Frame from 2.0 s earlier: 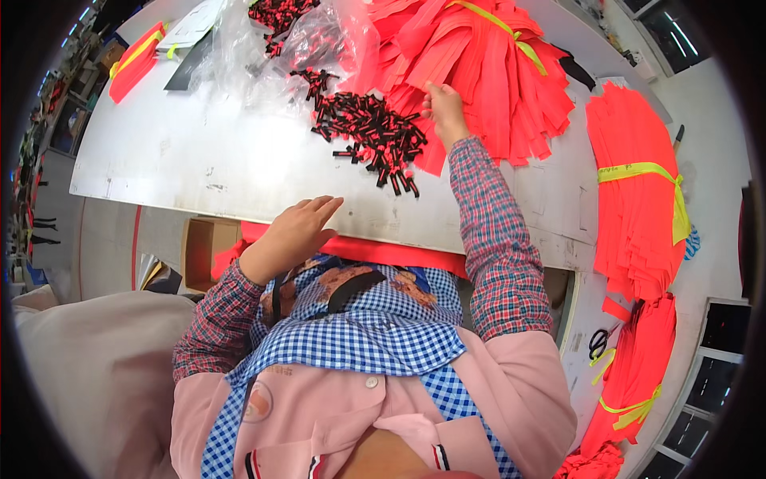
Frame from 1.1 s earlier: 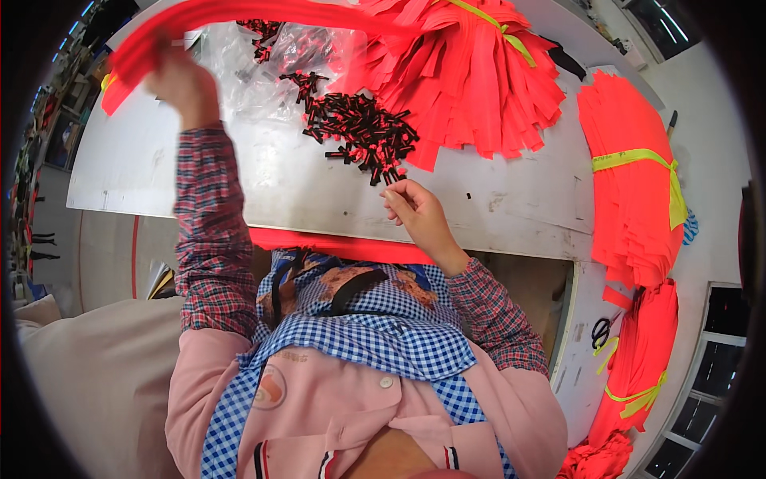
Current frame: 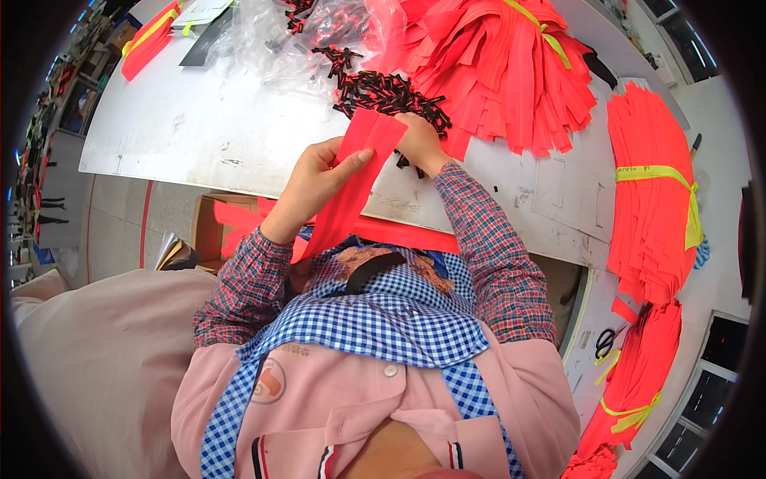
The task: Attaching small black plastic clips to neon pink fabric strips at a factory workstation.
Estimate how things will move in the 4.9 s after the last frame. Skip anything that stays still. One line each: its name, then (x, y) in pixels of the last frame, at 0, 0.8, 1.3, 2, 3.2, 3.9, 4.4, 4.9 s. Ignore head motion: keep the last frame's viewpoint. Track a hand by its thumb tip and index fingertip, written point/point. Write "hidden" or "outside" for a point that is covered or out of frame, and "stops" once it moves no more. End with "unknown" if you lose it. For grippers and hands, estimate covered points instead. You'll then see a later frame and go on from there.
neon pink zipper strip: (341, 204) (366, 196) (379, 206) (385, 195) (387, 200) (373, 215) (368, 229) (373, 220)
black zipper pull clip: hidden hidden hidden hidden (424, 178) (395, 201) (404, 220) (393, 195)
left hand: (368, 156)/(372, 150) (382, 173)/(382, 152) (389, 175)/(396, 160) (388, 183)/(396, 169) (391, 185)/(399, 170) (383, 176)/(396, 152) (390, 195)/(409, 171) (381, 203)/(390, 186)
right hand: (388, 130)/(393, 132) (416, 145)/(402, 148) (405, 170)/(406, 174) (415, 162)/(412, 167) (404, 180)/(402, 156) (413, 184)/(409, 181) (411, 185)/(406, 187) (389, 207)/(395, 188)

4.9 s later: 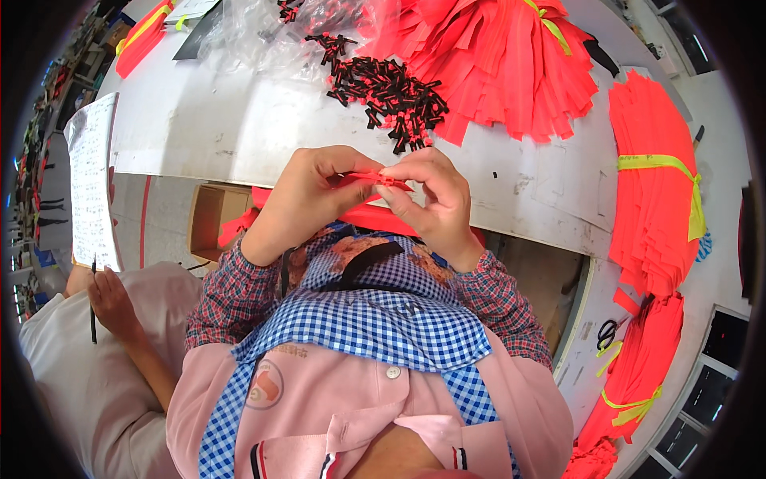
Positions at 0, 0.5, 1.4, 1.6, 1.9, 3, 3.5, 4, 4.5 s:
neon pink zipper strip: (365, 206) (366, 207) (376, 209) (375, 211) (366, 217) (347, 171) (392, 179) (410, 176) (391, 175)
black zipper pull clip: (385, 180) (386, 187) (396, 208) (398, 214) (397, 207) (378, 163) (417, 199) (418, 203) (411, 188)
left hand: (374, 188)/(383, 170) (374, 193)/(381, 185) (381, 193)/(387, 186) (385, 185)/(391, 176) (387, 190)/(390, 181) (365, 139)/(373, 135) (405, 189)/(413, 177) (407, 183)/(416, 177) (397, 174)/(404, 167)
right hand: (381, 192)/(388, 173) (377, 199)/(386, 182) (386, 196)/(396, 182) (385, 187)/(392, 175) (399, 176)/(401, 176) (497, 178)/(499, 172) (426, 167)/(418, 158) (415, 179)/(413, 166) (476, 193)/(472, 187)

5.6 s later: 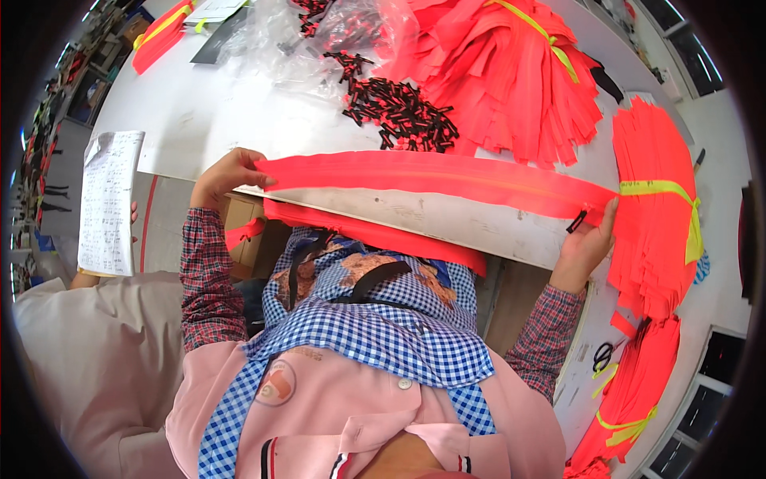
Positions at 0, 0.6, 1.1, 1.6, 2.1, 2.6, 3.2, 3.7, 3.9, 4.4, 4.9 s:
neon pink zipper strip: (440, 175) (178, 220) (368, 221) (393, 231) (384, 212) (384, 201) (389, 220) (367, 224) (364, 225) (362, 232) (377, 225)
black zipper pull clip: (577, 222) (245, 266) hidden hidden hidden hidden hidden hidden hidden hidden hidden
black zipper pull clip: hidden hidden hidden (440, 178) (440, 176) (459, 199) (426, 215) (386, 209) (389, 212) (389, 223) (357, 217)
left hand: (272, 178)/(273, 175) (180, 91)/(179, 70) (387, 201)/(394, 188) (391, 225)/(399, 209) (385, 214)/(394, 202) (388, 201)/(394, 185) (392, 208)/(398, 196) (384, 187)/(396, 168) (383, 194)/(399, 165) (388, 211)/(404, 182) (373, 228)/(389, 208)
right hand: (616, 202)/(611, 193) (356, 269)/(354, 240) (402, 197)/(396, 194) (402, 214)/(397, 231) (439, 164)/(444, 162) (456, 174)/(440, 172) (416, 198)/(408, 190) (410, 201)/(406, 191) (409, 200)/(403, 197) (405, 198)/(399, 192) (384, 224)/(390, 207)

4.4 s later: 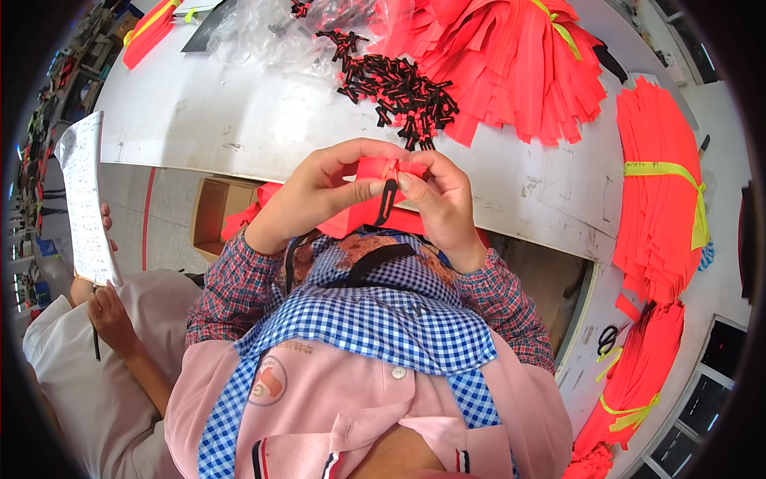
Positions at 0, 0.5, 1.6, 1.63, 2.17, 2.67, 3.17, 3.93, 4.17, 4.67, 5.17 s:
neon pink zipper strip: (359, 212) (375, 204) (380, 206) (378, 203) (351, 207) (338, 225) (334, 174) (348, 172) (345, 167) (344, 162) (366, 171)
black zipper pull clip: hidden hidden hidden hidden hidden hidden hidden (297, 221) (299, 220) (304, 218) (317, 224)
black zipper pull clip: (387, 201) (353, 196) (357, 188) (354, 186) (390, 171) (470, 167) (411, 162) (443, 124) (458, 119) (416, 126) hidden
left hand: (386, 189)/(402, 158) (370, 207)/(387, 186) (377, 202)/(390, 188) (377, 200)/(391, 185) (382, 187)/(402, 168) (413, 180)/(418, 168) (386, 102)/(393, 99) (373, 154)/(385, 137) (380, 158)/(392, 142) (364, 149)/(375, 138) (400, 163)/(401, 161)
right hand: (404, 174)/(397, 169) (382, 203)/(388, 184) (384, 204)/(393, 192) (385, 202)/(393, 191) (415, 183)/(430, 167) (420, 191)/(430, 155) (360, 180)/(357, 149) (398, 129)/(388, 137) (421, 118)/(404, 103) (416, 131)/(411, 116) (423, 128)/(416, 112)

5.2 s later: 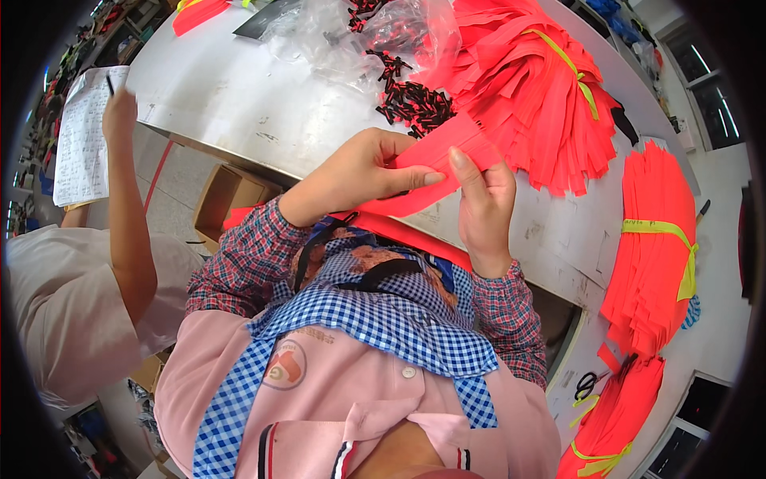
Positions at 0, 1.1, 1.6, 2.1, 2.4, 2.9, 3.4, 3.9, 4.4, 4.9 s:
neon pink zipper strip: (419, 174) (431, 247) (391, 227) (426, 229) stops
black zipper pull clip: (348, 219) hidden (323, 210) (326, 210) stops
neon pink zipper strip: hidden hidden hidden hidden hidden (532, 106) (532, 102) (518, 118) outside (262, 23)
left hand: (435, 179)/(433, 179) (334, 211)/(342, 200) (356, 243)/(357, 228) (424, 177)/(434, 172) (486, 326)/(521, 306) (478, 407)/(522, 410) (496, 214)/(504, 210) (463, 167)/(499, 142) outside outside
right hand: (461, 153)/(457, 139) (528, 294)/(536, 294) (444, 265)/(444, 254) (494, 197)/(493, 189) (512, 155)/(515, 151) (516, 117)/(519, 124) (515, 111)/(516, 121) (479, 174)/(476, 187) (479, 192)/(466, 200) (450, 190)/(453, 190)

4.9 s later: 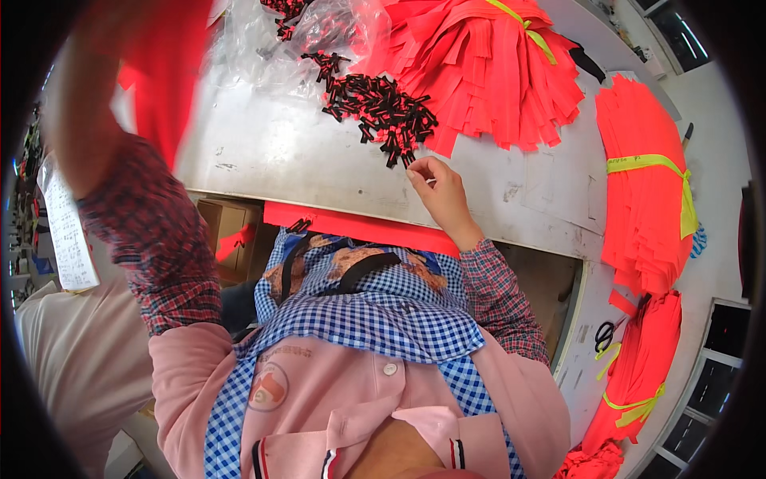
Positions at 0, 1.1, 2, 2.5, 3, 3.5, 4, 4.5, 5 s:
neon pink zipper strip: (165, 78) (370, 221) (334, 182) (357, 179) (363, 190) (365, 194) (355, 203) (344, 201) (347, 209)
black zipper pull clip: hidden hidden (419, 146) (428, 136) (399, 149) (402, 146) (396, 177) (371, 179) (363, 182)
left hand: (215, 1)/outside (390, 192)/(392, 178) (333, 166)/(337, 151) (357, 169)/(361, 154) (366, 175)/(374, 157) (374, 178)/(378, 164) (370, 172)/(375, 162) (362, 162)/(370, 140) (354, 160)/(367, 132)
right hand: (411, 173)/(415, 172) (396, 186)/(387, 194) (411, 153)/(419, 149) (430, 143)/(417, 138) (381, 168)/(388, 160) (385, 167)/(390, 159) (385, 178)/(382, 157) (393, 164)/(382, 149) (383, 166)/(376, 157)

